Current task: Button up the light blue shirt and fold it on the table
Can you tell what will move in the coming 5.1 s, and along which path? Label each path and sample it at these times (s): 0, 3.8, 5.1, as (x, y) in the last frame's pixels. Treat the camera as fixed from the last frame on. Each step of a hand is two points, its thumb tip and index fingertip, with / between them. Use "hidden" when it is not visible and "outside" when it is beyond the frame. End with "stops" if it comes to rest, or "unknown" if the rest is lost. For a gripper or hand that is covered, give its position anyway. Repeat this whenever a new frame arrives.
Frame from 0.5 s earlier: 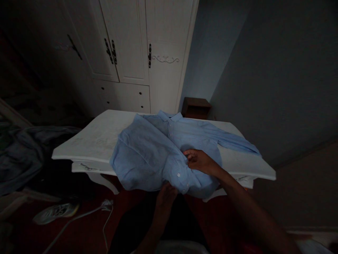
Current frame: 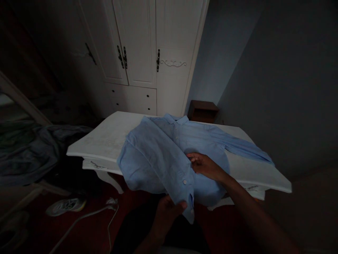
right hand: (191, 169)/(184, 158) (198, 129)/(195, 123) (174, 113)/(171, 114)

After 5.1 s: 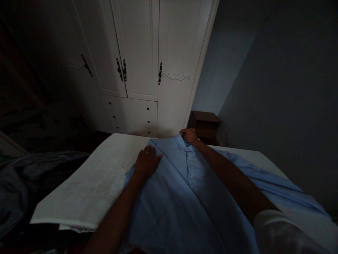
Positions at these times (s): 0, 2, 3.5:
light blue shirt: (190, 196) (180, 190) (190, 197)
right hand: (183, 134)/(179, 134) (292, 186)/(283, 184) (336, 233)/(335, 229)

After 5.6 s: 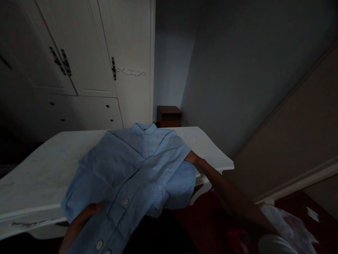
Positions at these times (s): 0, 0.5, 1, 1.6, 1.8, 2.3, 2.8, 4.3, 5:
left hand: (100, 215)/(102, 199) (109, 235)/(108, 226) (105, 214)/(103, 206) (173, 129)/(173, 128) (178, 133)/(173, 130) (173, 131)/(171, 130) (176, 132)/(177, 133) (180, 138)/(181, 134) (182, 145)/(181, 142)
right hand: (176, 153)/(174, 147) (186, 159)/(181, 158) (189, 152)/(188, 148) (188, 150)/(186, 149) (189, 149)/(188, 150) (190, 153)/(186, 148) (188, 151)/(187, 154) (190, 151)/(186, 149) (189, 150)/(189, 153)

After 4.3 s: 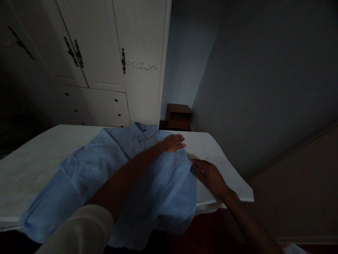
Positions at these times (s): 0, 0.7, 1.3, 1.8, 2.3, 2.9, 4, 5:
left hand: (184, 146)/(186, 140) (185, 156)/(184, 151) (186, 157)/(185, 149) (185, 157)/(185, 149) (185, 157)/(185, 149) (186, 159)/(186, 149) (168, 137)/(171, 139) (98, 244)/(95, 229)
right hand: (194, 167)/(188, 163) (193, 166)/(192, 168) (193, 164)/(191, 168) (190, 166)/(188, 167) (194, 168)/(195, 170) (197, 168)/(195, 166) (183, 170)/(180, 163) (164, 148)/(169, 146)

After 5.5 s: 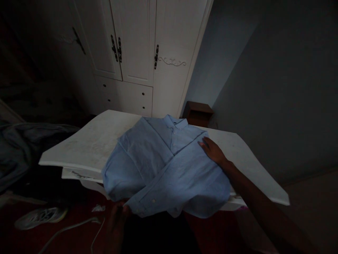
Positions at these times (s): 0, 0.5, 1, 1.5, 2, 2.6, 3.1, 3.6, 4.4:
right hand: (200, 143)/(202, 139) (195, 144)/(200, 138) (188, 136)/(193, 133) (187, 132)/(190, 128) (186, 133)/(189, 129) (186, 133)/(190, 129) (182, 128)/(185, 123) (181, 120)/(181, 119) (182, 121)/(182, 121)

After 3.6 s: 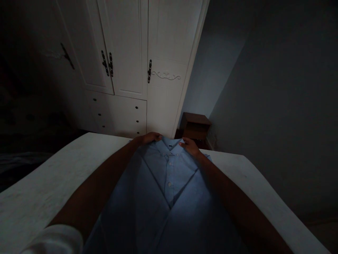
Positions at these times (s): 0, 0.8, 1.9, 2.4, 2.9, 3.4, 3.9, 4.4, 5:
right hand: (179, 142)/(179, 140) (179, 143)/(180, 142) (168, 147)/(167, 148) (167, 148)/(169, 149) (169, 149)/(169, 148) (169, 149)/(169, 149) (170, 153)/(169, 147) (171, 163)/(172, 152) (179, 196)/(175, 178)

